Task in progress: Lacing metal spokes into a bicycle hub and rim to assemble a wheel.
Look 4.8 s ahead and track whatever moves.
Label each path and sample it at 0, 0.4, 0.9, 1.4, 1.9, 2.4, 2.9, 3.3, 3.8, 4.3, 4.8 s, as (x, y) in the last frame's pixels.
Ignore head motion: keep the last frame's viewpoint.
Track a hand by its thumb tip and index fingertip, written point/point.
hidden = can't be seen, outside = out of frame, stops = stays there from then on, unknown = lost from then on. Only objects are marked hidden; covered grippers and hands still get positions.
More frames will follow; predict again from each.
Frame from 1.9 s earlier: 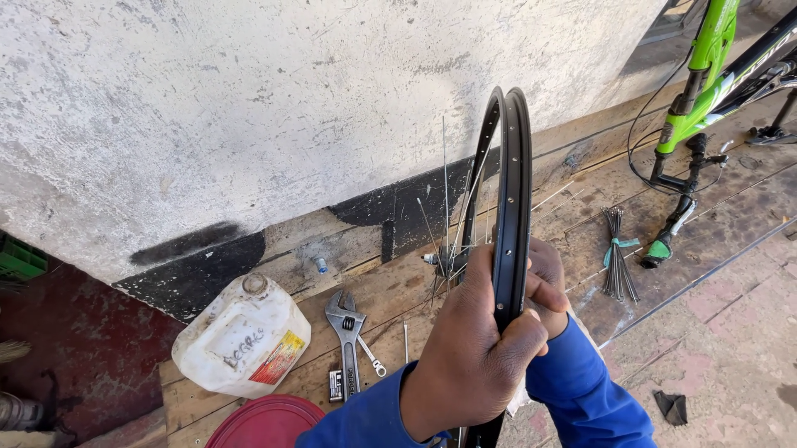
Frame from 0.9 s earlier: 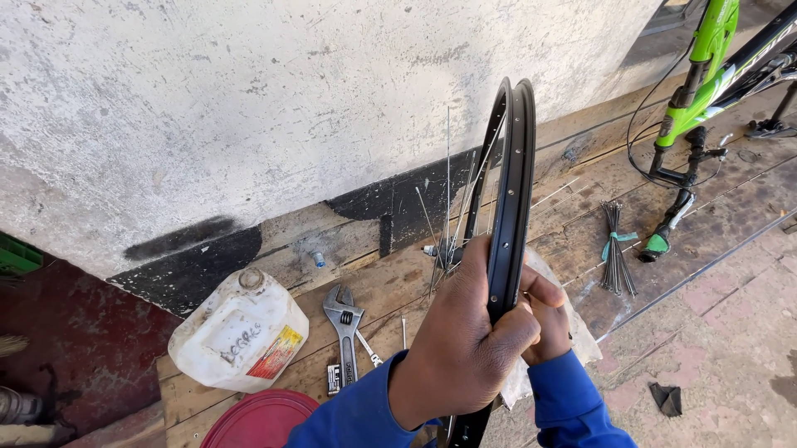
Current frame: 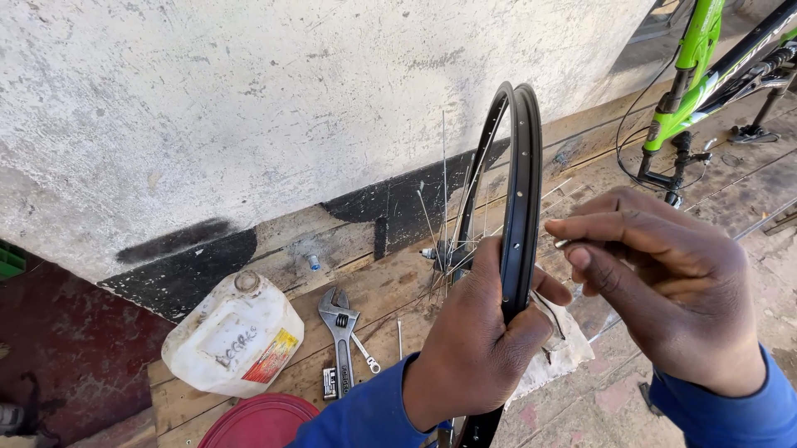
small silver spoke nipple: (562, 243) (529, 242) (526, 248) (521, 243) (521, 240) (520, 235) hidden hidden hidden hidden hidden
left hand: (541, 306)/(540, 265) (547, 312)/(542, 275) (547, 310)/(542, 277) (549, 308)/(545, 273) (544, 311)/(535, 278) (541, 303)/(529, 272) (543, 305)/(529, 278) (544, 304)/(523, 278) (539, 303)/(527, 272) (547, 304)/(530, 277) (532, 303)/(517, 278)
right hand: (572, 250)/(554, 227) (543, 250)/(525, 236) (538, 244)/(533, 248) (525, 244)/(534, 248) (529, 243)/(532, 245) (523, 241)/(522, 239) (520, 238)/(539, 251) (518, 237)/(530, 233) (528, 239)/(538, 245) (528, 242)/(531, 243) (508, 239)/(517, 233)

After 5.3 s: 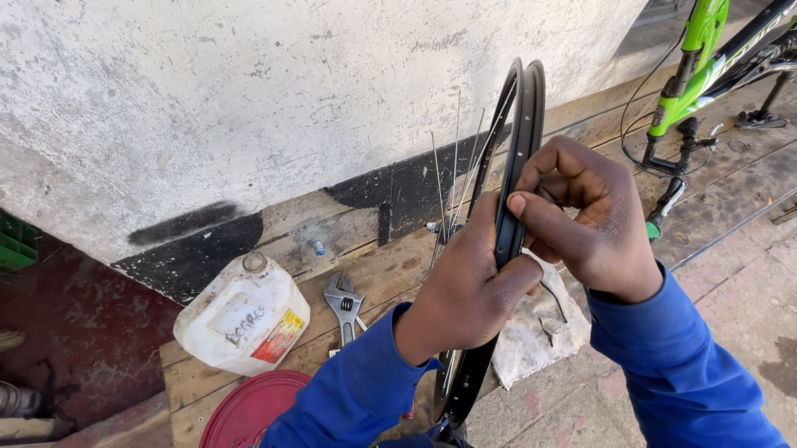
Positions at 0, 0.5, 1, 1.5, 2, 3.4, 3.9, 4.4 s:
black bicycle wheel with hub and spokes: (488, 236) (485, 236) (482, 234) (465, 233) (454, 234) (461, 247) stops
small silver spoke nipple: hidden hidden hidden (473, 186) (474, 145) hidden hidden hidden
left hand: (532, 264)/(526, 236) (509, 198)/(530, 202) (496, 191)/(528, 190) (458, 205)/(498, 206) (477, 198)/(481, 145) (464, 256)/(457, 249) (464, 246)/(458, 248) (463, 243)/(459, 243)
right hand: (512, 197)/(526, 202) (515, 169)/(515, 177) (516, 173)/(516, 175) (494, 244)/(490, 230) (460, 265)/(455, 259) (477, 261)/(459, 253) (487, 282)/(488, 274) (478, 284)/(481, 273)

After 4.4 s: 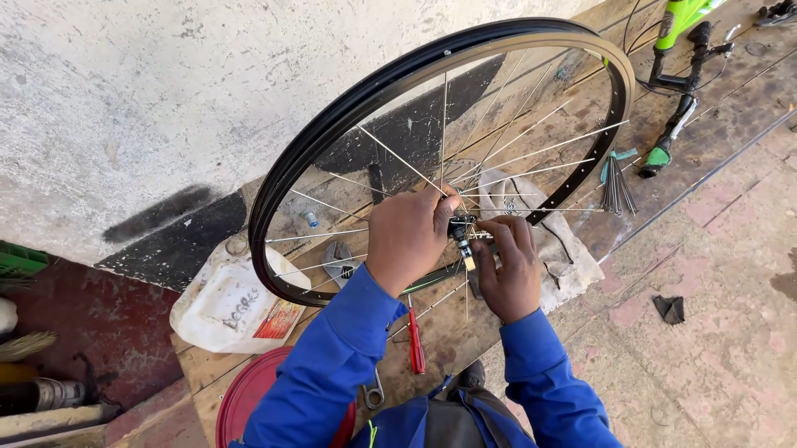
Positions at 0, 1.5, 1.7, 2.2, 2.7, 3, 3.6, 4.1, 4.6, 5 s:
black bicycle wheel with hub and spokes: (451, 205) (454, 196) (458, 194) (452, 186) (456, 190) (459, 192) (462, 191) (470, 196) (479, 191) (485, 191)
left hand: (453, 199)/(450, 199) (460, 201)/(453, 197) (456, 196)/(454, 197) (452, 185)/(450, 186) (462, 192)/(460, 198) (475, 201)/(468, 203) (475, 197)/(473, 195) (479, 199)/(471, 200) (483, 197)/(480, 200) (491, 206)/(487, 203)
right hand: (476, 239)/(477, 227) (495, 233)/(504, 237) (530, 211)/(532, 210) (496, 235)/(521, 206) (587, 183)/(570, 194) (565, 114)/(546, 132) (651, 221)/(610, 183) (501, 188)/(502, 174) (540, 148)/(487, 146) (503, 162)/(464, 158)

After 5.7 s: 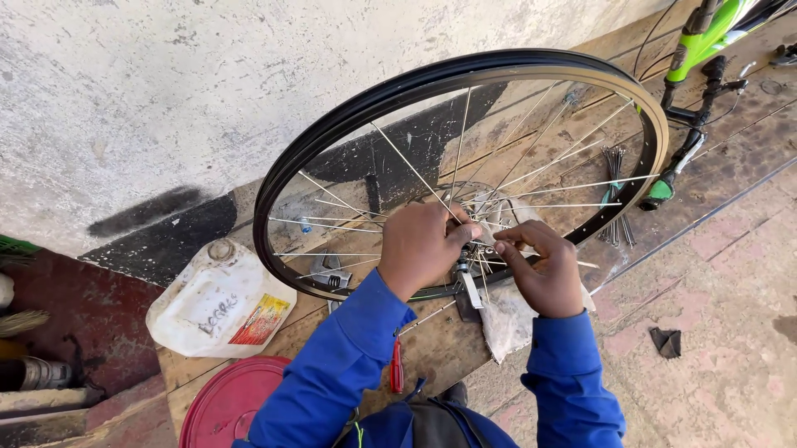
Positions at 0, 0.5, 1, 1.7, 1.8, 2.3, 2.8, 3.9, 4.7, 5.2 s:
black bicycle wheel with hub and spokes: (461, 219) (458, 218) (460, 221) (459, 217) (455, 215) (458, 214) (458, 217) (459, 219) (455, 206) (461, 179)
left hand: (470, 227)/(466, 228) (471, 227)/(466, 229) (473, 230)/(469, 232) (464, 224)/(466, 227) (465, 226)/(463, 229) (467, 225)/(466, 229) (467, 226)/(467, 227) (470, 237)/(461, 233) (443, 99)/(419, 82) (409, 195)/(377, 191)
right hand: (496, 245)/(495, 239) (511, 251)/(501, 245) (481, 247)/(475, 240) (487, 259)/(487, 251) (500, 262)/(500, 256) (564, 201)/(560, 180) (502, 187)/(516, 184) (507, 191)/(505, 200) (491, 190)/(491, 198) (473, 170)/(459, 178)

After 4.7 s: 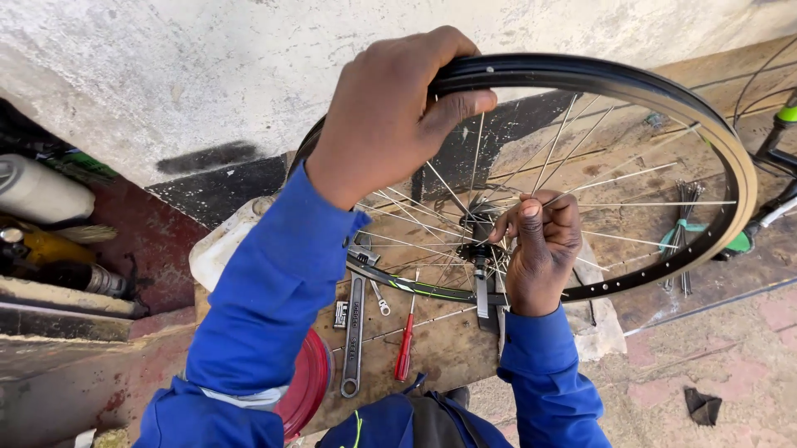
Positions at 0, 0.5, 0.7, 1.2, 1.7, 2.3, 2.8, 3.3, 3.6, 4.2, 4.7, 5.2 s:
black bicycle wheel with hub and spokes: (486, 212) (498, 185) (492, 189) (472, 197) (464, 188) (455, 186) (461, 192) (454, 201) (470, 202) (485, 189) (480, 194) (479, 201)
left hand: (494, 98)/(473, 75) (434, 191)/(404, 181) (475, 241)/(449, 171) (456, 271)/(463, 176) (459, 270)/(437, 204) (476, 266)/(486, 241) (482, 283)/(481, 241) (480, 289)/(463, 279) (492, 293)/(478, 277) (496, 294)/(484, 278) (498, 309)/(491, 299) (507, 305)/(494, 293)
right hand: (529, 203)/(528, 211) (515, 178)/(499, 183) (500, 209)/(495, 221) (484, 211)/(471, 211) (486, 192)/(475, 190) (454, 211)/(457, 218) (460, 223)/(456, 220) (547, 215)/(544, 211) (536, 265)/(544, 257) (548, 248)/(545, 239) (550, 244)/(547, 240) (552, 252)/(542, 236)

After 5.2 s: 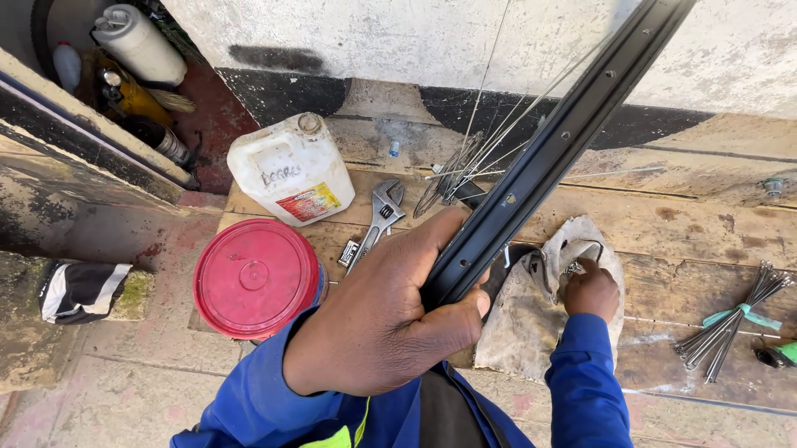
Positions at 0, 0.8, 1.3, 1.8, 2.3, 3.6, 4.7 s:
black bicycle wheel with hub and spokes: (498, 184) (501, 190) (566, 189) (558, 181) (547, 191) (539, 192) (531, 188)
small silver spoke nipple: hidden hidden (595, 304) (547, 332) (571, 325) hidden hidden
left hand: (479, 303)/(473, 285) (470, 309)/(463, 281) (516, 277)/(525, 251) (527, 264)/(504, 248) (534, 280)/(508, 254) (533, 306)/(535, 280) (524, 313)/(535, 281)
right hand: (581, 279)/(579, 260) (582, 276)/(585, 277) (597, 315)/(597, 309) (550, 342)/(555, 346) (580, 336)/(579, 329) (561, 278)/(567, 289) (550, 286)/(565, 298)

